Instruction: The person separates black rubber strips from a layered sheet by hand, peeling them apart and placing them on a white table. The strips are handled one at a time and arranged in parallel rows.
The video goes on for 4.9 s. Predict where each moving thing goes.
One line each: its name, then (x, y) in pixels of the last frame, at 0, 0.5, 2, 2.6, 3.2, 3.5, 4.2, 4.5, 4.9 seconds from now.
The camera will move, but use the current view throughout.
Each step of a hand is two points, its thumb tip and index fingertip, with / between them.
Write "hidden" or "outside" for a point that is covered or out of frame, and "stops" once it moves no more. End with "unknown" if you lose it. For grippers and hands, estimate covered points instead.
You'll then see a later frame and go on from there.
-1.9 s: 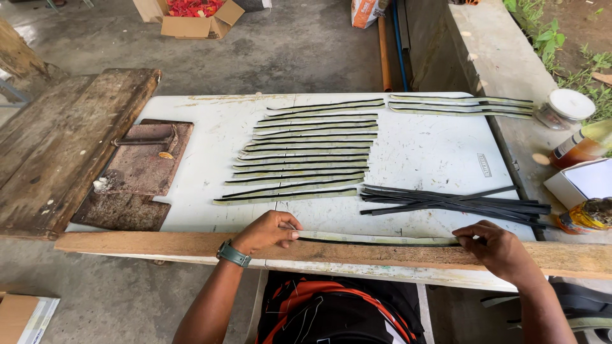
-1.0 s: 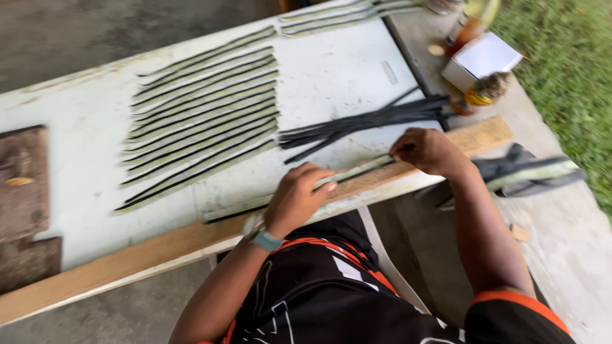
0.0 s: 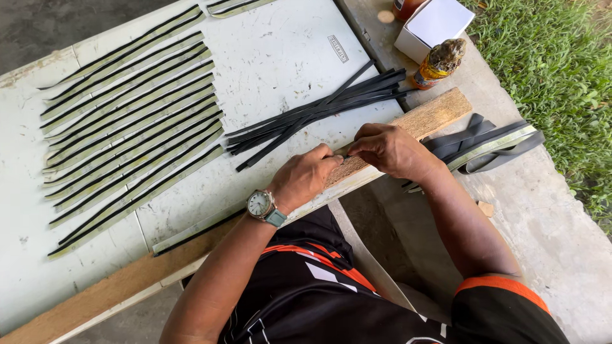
black rubber strip with pale green side: (241, 209) (243, 212) (295, 182) (294, 183) (290, 185) (291, 186) (256, 212) (267, 218) (247, 241)
left hand: (330, 164)/(340, 158) (329, 166)/(336, 162) (287, 190)/(295, 184) (284, 194)/(290, 186) (286, 198)/(282, 199) (282, 201)/(284, 188) (333, 196)/(326, 171) (355, 200)/(351, 191) (341, 222)/(338, 214)
right hand: (358, 155)/(352, 150) (376, 151)/(361, 144) (347, 192)/(315, 168) (330, 193)/(305, 174) (325, 198)/(298, 172) (331, 188)/(320, 162) (365, 175)/(366, 166) (366, 189)/(363, 176) (354, 178)/(364, 180)

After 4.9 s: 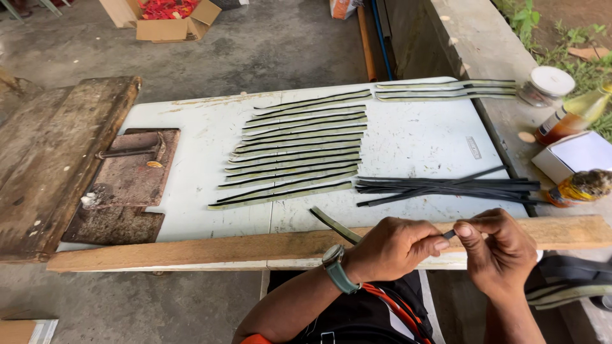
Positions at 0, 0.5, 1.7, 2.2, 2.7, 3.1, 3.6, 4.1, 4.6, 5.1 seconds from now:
black rubber strip with pale green side: (356, 239) (448, 230) (433, 226) (421, 229) (425, 232) (422, 231) (415, 232) (421, 231) (423, 230) (414, 230)
left hand: (446, 249)/(440, 247) (393, 248)/(377, 252) (419, 227)/(421, 224) (411, 232)/(401, 226) (420, 240)/(416, 224) (403, 232)/(412, 230) (397, 233)/(405, 230) (399, 237)/(396, 237) (395, 233)/(399, 233) (379, 237)/(396, 225)
right hand: (463, 223)/(471, 229) (556, 199)/(552, 210) (499, 224)/(504, 217) (446, 240)/(441, 225) (442, 249)/(437, 226) (444, 255)/(433, 228) (436, 259)/(426, 229) (428, 258)/(411, 227) (506, 257)/(476, 218) (437, 255)/(428, 224)

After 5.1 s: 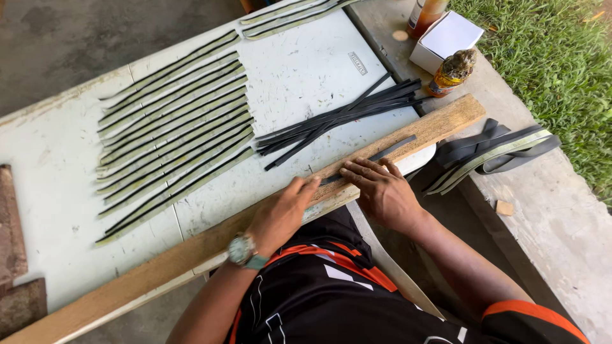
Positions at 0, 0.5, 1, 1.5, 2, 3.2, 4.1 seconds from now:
black rubber strip with pale green side: (331, 179) (318, 184) (316, 184) (321, 181) (326, 182) (343, 170) (338, 173)
left hand: (301, 198)/(314, 179) (311, 193)/(309, 175) (297, 196)/(304, 188) (296, 198)/(297, 196) (281, 208)/(285, 204) (282, 200)/(287, 205) (296, 203)/(301, 193)
right hand: (359, 194)/(342, 168) (353, 199)/(332, 170) (348, 197)/(321, 178) (334, 203)/(309, 182) (326, 209)/(301, 187) (412, 173)/(392, 138) (417, 163)/(414, 125)

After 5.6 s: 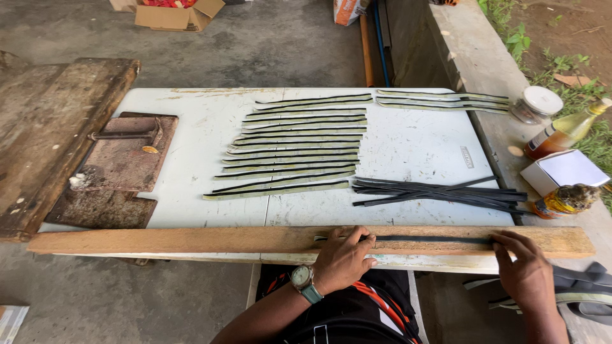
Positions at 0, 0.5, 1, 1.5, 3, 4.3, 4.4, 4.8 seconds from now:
black rubber strip with pale green side: (406, 238) (396, 240) (424, 224) (428, 210) (410, 197) (422, 214) (421, 216) (417, 220)
left hand: (376, 265)/(371, 242) (488, 252)/(482, 243) (474, 193)/(478, 191) (458, 170)/(462, 173) (442, 287)/(431, 282) (476, 209)/(483, 182) (479, 203)/(487, 183) (474, 209)/(478, 197)
right hand: (497, 244)/(496, 235) (499, 250)/(498, 243) (500, 191)/(498, 184) (477, 182)/(475, 159) (483, 163)/(491, 163) (528, 206)/(534, 208) (518, 203)/(525, 210) (495, 206)/(503, 211)

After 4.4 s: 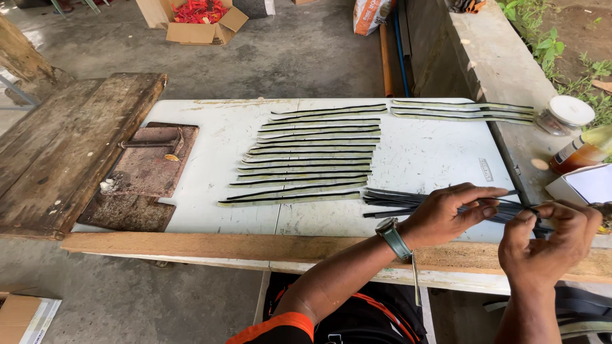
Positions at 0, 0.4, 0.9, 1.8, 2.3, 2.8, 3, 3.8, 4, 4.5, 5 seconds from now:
black rubber strip with pale green side: (430, 227) (426, 231) (440, 228) (423, 181) (366, 211) (373, 202) (367, 192) (375, 201) (361, 201) (365, 206) (363, 210)
left hand: (491, 215)/(500, 195) (485, 222)/(490, 209) (429, 235)/(431, 237) (374, 217)/(379, 223) (412, 183)/(413, 170) (434, 170)/(432, 168) (429, 174)/(426, 173) (400, 153)/(399, 155) (399, 155)/(398, 155) (395, 167)/(395, 168) (391, 186)/(392, 188)
right hand: (534, 217)/(542, 225) (508, 219)/(517, 226) (511, 221)/(522, 221) (517, 125)/(517, 126) (440, 173)/(437, 175) (440, 169)/(438, 169) (439, 178)/(437, 173) (406, 208)/(427, 172) (393, 226)/(414, 177) (389, 211)/(403, 167) (401, 217)/(405, 194)

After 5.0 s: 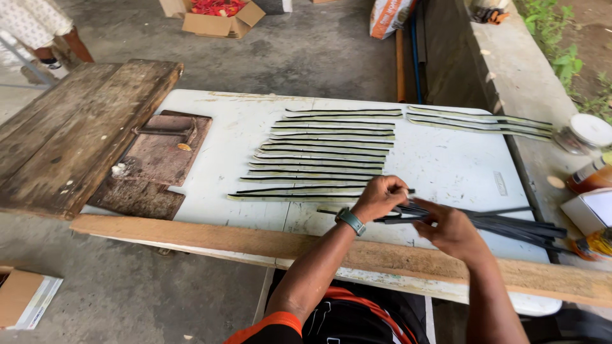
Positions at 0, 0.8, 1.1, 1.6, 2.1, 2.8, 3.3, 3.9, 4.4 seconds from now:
black rubber strip with pale green side: (375, 216) (365, 222) (437, 224) (430, 243) (433, 252) (439, 253) (412, 244) (413, 247) (388, 247)
left hand: (406, 194)/(406, 196) (445, 221)/(444, 219) (400, 227)/(407, 224) (355, 241)/(356, 239) (354, 241)/(352, 240) (345, 226)/(346, 223) (327, 219)/(326, 213) (332, 217)/(333, 212) (316, 227)/(315, 221)
right hand: (415, 226)/(420, 203) (451, 223)/(454, 217) (532, 229)/(542, 223) (527, 263)/(525, 259) (527, 268)/(529, 262) (358, 233)/(359, 220) (500, 219)/(498, 217) (518, 237)/(519, 228) (415, 250)/(418, 223)

